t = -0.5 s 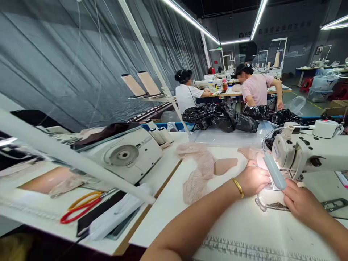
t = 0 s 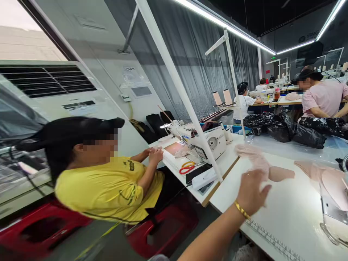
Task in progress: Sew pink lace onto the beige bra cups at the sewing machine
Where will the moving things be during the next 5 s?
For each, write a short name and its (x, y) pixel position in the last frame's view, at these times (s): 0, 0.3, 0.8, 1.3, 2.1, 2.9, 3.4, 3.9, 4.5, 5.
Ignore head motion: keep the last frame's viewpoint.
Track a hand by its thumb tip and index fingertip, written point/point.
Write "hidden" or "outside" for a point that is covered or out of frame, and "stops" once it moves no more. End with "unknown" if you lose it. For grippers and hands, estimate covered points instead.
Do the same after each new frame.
pink lace piece: hidden (253, 181) (313, 237) (323, 253) (314, 241) (337, 255) (341, 260) (307, 191) (301, 191) (302, 188)
beige bra cup: (309, 170) (309, 170) (309, 170) (309, 170) (305, 164) (304, 232) (317, 244) (326, 209) (335, 220) (341, 224)
left hand: (271, 186)/(268, 178) (249, 168)/(246, 172) outside (310, 241)/(315, 232) (303, 164)/(304, 161) (328, 226)/(328, 221) (321, 238)/(323, 223) (323, 223)/(324, 226) (331, 219)/(328, 221) (340, 223)/(336, 221)

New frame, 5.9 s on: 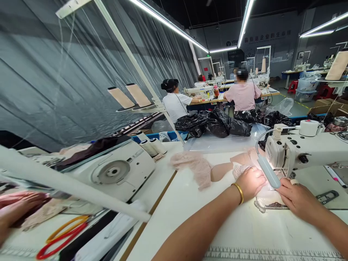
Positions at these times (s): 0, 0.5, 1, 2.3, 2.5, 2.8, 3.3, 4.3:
pink lace piece: (241, 171) (242, 184) (244, 207) (267, 229) (267, 227) (271, 228) (282, 226) (276, 222)
beige bra cup: (266, 188) (260, 199) (251, 223) (269, 234) (270, 232) (273, 234) (285, 230) (277, 227)
left hand: (266, 184)/(267, 183) (253, 200)/(260, 198) (251, 239)/(262, 233) (259, 213)/(265, 208) (263, 212)/(265, 207) (265, 212)/(267, 206) (262, 218)/(258, 226) unknown
right hand: (282, 192)/(274, 195) (266, 194)/(265, 187) (269, 222)/(267, 204) (280, 233)/(277, 207) (281, 231)/(279, 206) (283, 228)/(282, 203) (289, 224)/(293, 203) (292, 239)/(290, 210)

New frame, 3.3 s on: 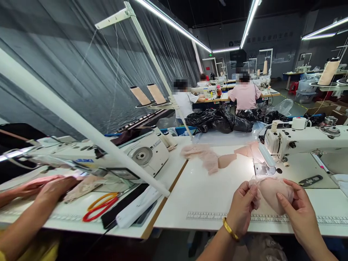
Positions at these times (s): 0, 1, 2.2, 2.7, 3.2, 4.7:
pink lace piece: (273, 194) (269, 192) (274, 199) (263, 188) (274, 194) (280, 197)
beige bra cup: (275, 196) (270, 195) (275, 202) (264, 191) (266, 187) (274, 185)
right hand: (278, 193)/(283, 182) (279, 200)/(280, 185) (283, 199)/(283, 186) (278, 201)/(278, 181) (269, 176)/(271, 181) (278, 176)/(266, 175)

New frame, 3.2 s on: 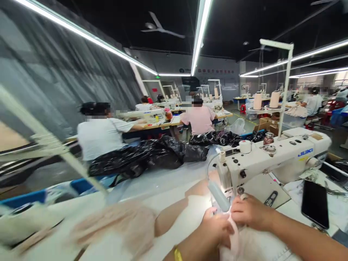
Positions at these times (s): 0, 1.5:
beige bra cup: (234, 236) (242, 228)
right hand: (235, 216)/(238, 223) (244, 211)/(233, 216)

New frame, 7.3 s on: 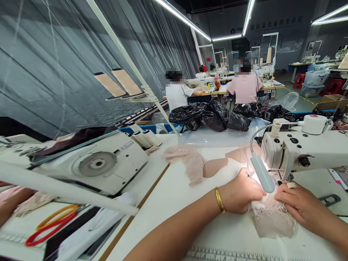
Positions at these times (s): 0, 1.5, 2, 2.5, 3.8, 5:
pink lace piece: (272, 215) hidden (262, 187) (268, 194) (264, 193) (266, 192)
beige bra cup: (269, 199) hidden (260, 185) (267, 191) stops
left hand: (250, 200)/(261, 203) (302, 198)/(300, 199) unknown
right hand: (284, 199)/(274, 204) (258, 181)/(262, 181) (265, 188)/(265, 186) (285, 190)/(277, 195) (286, 188)/(267, 179) (288, 187)/(279, 186)

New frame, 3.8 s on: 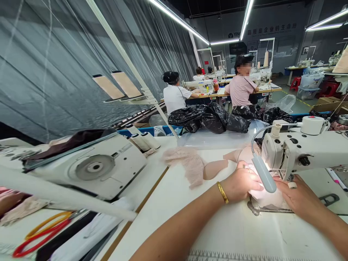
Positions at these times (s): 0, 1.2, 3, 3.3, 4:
pink lace piece: (265, 194) (267, 193) (255, 176) (249, 162) (242, 178)
beige bra cup: (266, 196) (268, 194) (259, 183) (251, 164) (249, 180)
left hand: (249, 187)/(262, 192) (251, 189)/(259, 191) (262, 190)/(261, 189) (239, 157)/(245, 150) unknown
right hand: (287, 189)/(267, 180) (289, 187)/(279, 187) (282, 192)/(270, 188) stops

